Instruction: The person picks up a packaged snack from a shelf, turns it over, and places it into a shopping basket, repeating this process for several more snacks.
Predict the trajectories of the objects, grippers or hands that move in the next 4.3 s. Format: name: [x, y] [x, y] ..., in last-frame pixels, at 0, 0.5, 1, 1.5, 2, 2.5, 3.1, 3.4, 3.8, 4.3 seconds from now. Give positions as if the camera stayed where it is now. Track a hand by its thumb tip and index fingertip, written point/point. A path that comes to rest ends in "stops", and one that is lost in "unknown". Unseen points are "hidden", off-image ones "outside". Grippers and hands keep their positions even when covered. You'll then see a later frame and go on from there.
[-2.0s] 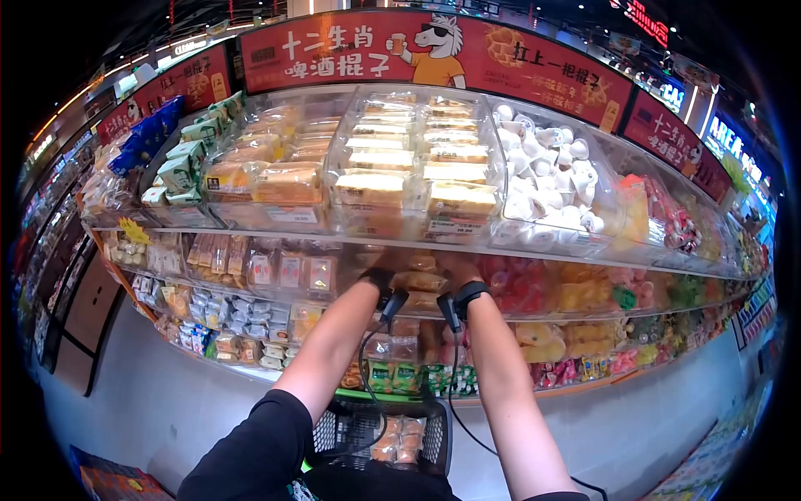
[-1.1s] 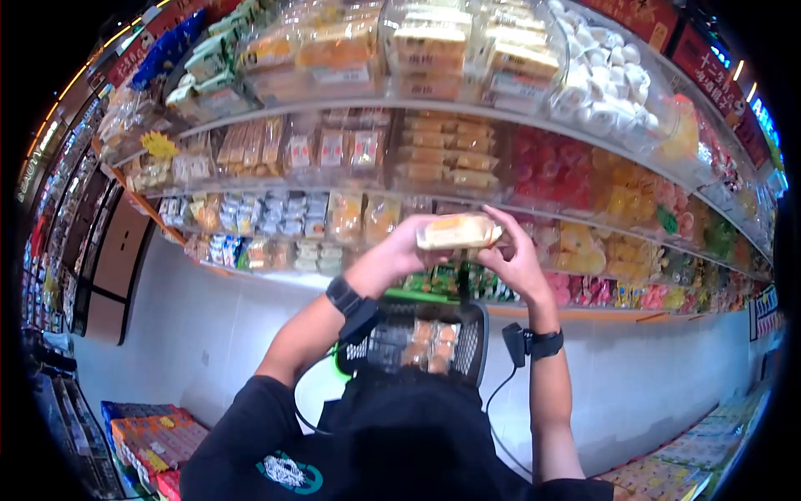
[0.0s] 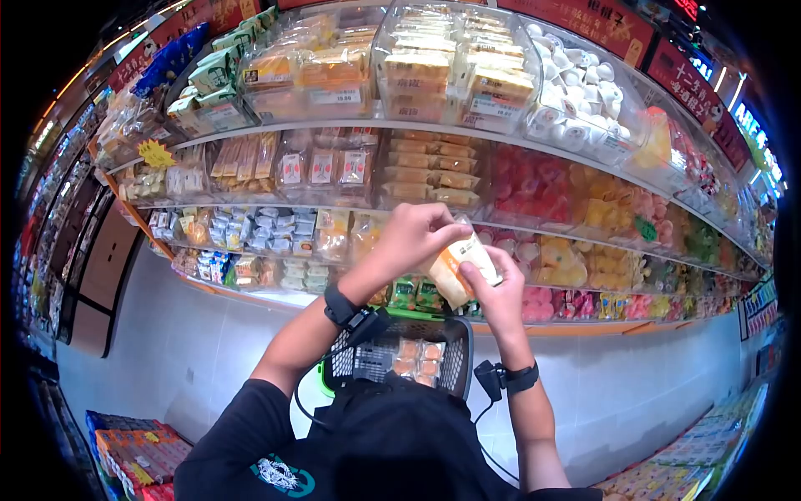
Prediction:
wrapped toast snack with orange stripe: [463, 267] [501, 245] [478, 254] [453, 294] [413, 371] [405, 370] stops
left hand: [467, 231]/[452, 229] [461, 211]/[448, 182] [467, 254]/[468, 226] [439, 283]/[444, 283] [404, 376]/[416, 359] [408, 367]/[405, 367] [397, 367]/[387, 353] [429, 318]/[431, 302] [423, 219]/[420, 196] [444, 165]/[442, 142]
right hand: [465, 266]/[476, 249] [501, 259]/[524, 239] [495, 265]/[509, 242] [473, 294]/[468, 295] [427, 368]/[425, 368] [412, 373]/[414, 369] [409, 373]/[411, 370] [434, 326]/[432, 329] [478, 202]/[479, 195] [473, 158]/[472, 147]

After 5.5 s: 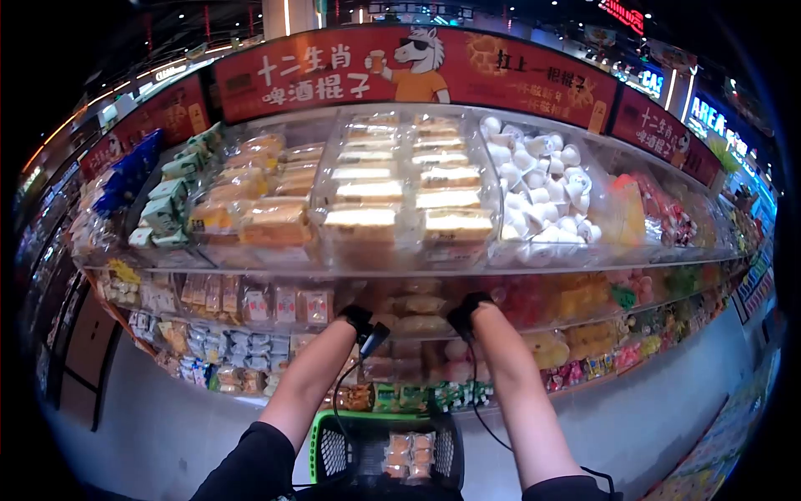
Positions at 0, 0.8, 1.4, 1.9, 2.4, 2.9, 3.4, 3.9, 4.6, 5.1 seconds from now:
wrapped toast snack with orange stripe: hidden [405, 407] [390, 469] [373, 468] [378, 450] [418, 467] [387, 452] [408, 447] [407, 468] [393, 473]
right hand: [432, 286]/[432, 270] [455, 356]/[419, 348] [437, 382]/[399, 382] [418, 420]/[403, 407] [414, 412]/[405, 406] [408, 403]/[419, 400] [420, 394]/[406, 382] [413, 409]/[422, 417] [417, 464]/[419, 461] [397, 470]/[402, 468]

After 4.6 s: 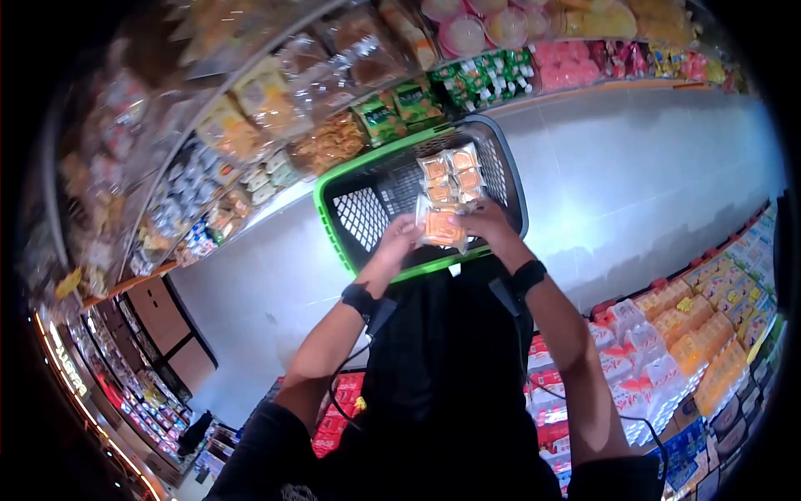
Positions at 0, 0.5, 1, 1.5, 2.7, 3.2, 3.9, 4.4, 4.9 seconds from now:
wrapped toast snack with orange stripe: [442, 225] [442, 212] [442, 213] [451, 212] [410, 291] [410, 291] hidden hidden hidden
wrapped toast snack with orange stripe: hidden hidden hidden hidden hidden hidden [81, 63] [138, 167] [70, 270]
left hand: [421, 224]/[423, 220] [433, 214]/[435, 217] [438, 209]/[440, 207] [446, 206]/[437, 203] [229, 83]/[222, 69] [251, 39]/[235, 11] [109, 75]/[107, 46] [98, 176]/[143, 129] [143, 261]/[232, 160]
right hand: [452, 218]/[456, 209] [445, 208]/[450, 202] [445, 205]/[453, 203] [455, 199]/[459, 197] outside outside unknown

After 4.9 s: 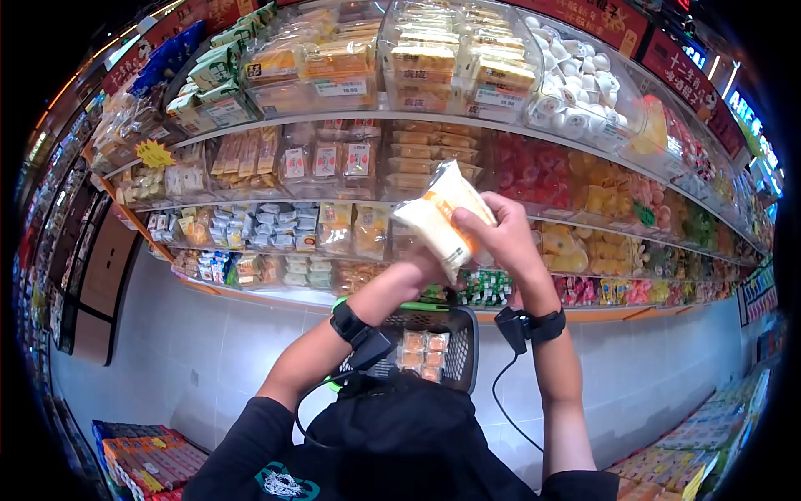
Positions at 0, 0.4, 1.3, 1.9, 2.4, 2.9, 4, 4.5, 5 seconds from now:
wrapped toast snack with orange stripe: [446, 218] [466, 225] [464, 208] [458, 240] [413, 236] [395, 241] [433, 305] [434, 365] [436, 356]
left hand: [461, 237]/[471, 240] [432, 200]/[454, 206] [425, 211]/[446, 216] [423, 228]/[448, 237] [396, 230]/[415, 234] [404, 252]/[431, 258] [421, 304]/[422, 308] [431, 362]/[429, 357] [433, 363]/[429, 353]
right hand: [458, 213]/[460, 207] [467, 220]/[478, 213] [462, 200]/[457, 186] [439, 229]/[457, 216] [420, 233]/[421, 230] [442, 234]/[434, 223] [464, 297]/[451, 304] [443, 368]/[444, 369] [442, 359]/[445, 359]

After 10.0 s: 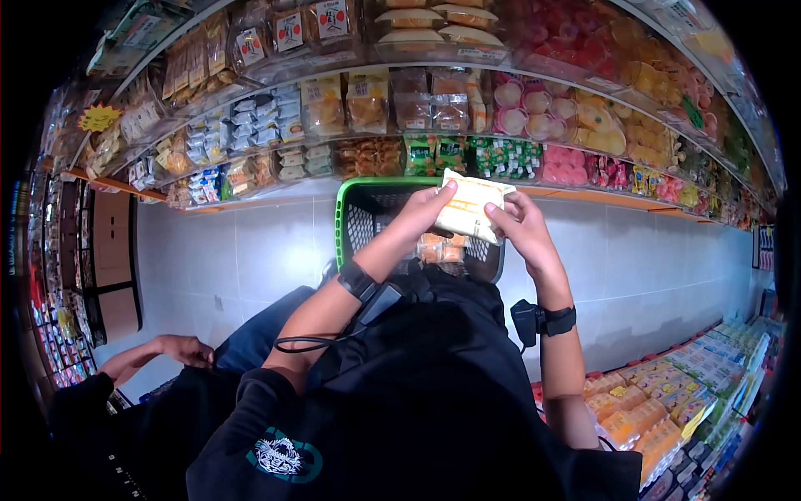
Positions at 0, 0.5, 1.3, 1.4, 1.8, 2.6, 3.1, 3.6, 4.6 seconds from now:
wrapped toast snack with orange stripe: [473, 207] [472, 212] [462, 201] [446, 194] [420, 194] [449, 213] [457, 207] [461, 239] [453, 253]
left hand: [455, 183]/[464, 196] [455, 189]/[465, 202] [450, 192]/[453, 182] [435, 186]/[438, 179] [405, 192]/[409, 178] [412, 190]/[435, 193] [439, 195]/[453, 193] [449, 228]/[452, 234] [447, 249]/[441, 251]
right hand: [490, 205]/[494, 199] [489, 211]/[495, 205] [514, 193]/[523, 169] [574, 164]/[582, 136] [524, 199]/[528, 178] [451, 219]/[463, 212] [460, 198]/[471, 188] [462, 226]/[456, 229] [449, 255]/[458, 244]

